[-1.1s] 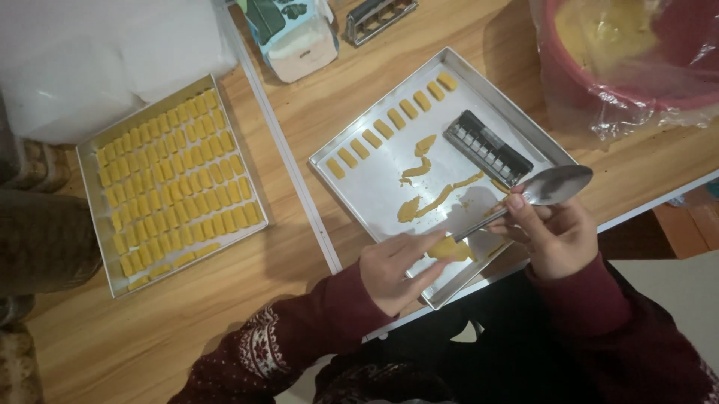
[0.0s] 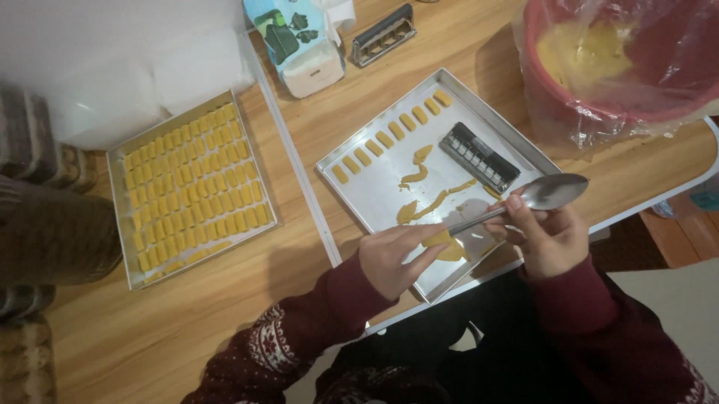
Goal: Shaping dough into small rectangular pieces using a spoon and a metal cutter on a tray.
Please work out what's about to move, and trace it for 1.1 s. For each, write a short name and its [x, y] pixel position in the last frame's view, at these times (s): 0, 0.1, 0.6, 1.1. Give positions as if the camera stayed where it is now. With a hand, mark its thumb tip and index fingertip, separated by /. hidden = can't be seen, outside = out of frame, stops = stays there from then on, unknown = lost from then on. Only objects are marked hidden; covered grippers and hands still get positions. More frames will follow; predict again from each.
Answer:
metal spoon: [520, 203] [523, 201] [563, 196] [554, 199]
small rectangular yellow dough piece: [436, 238] [434, 236] [381, 201] [359, 192]
left hand: [445, 252]/[442, 229] [445, 249]/[443, 227] [387, 205]/[388, 196] [363, 207]/[363, 195]
right hand: [509, 201]/[509, 199] [515, 201]/[517, 199] [564, 185]/[566, 190] [551, 190]/[555, 195]

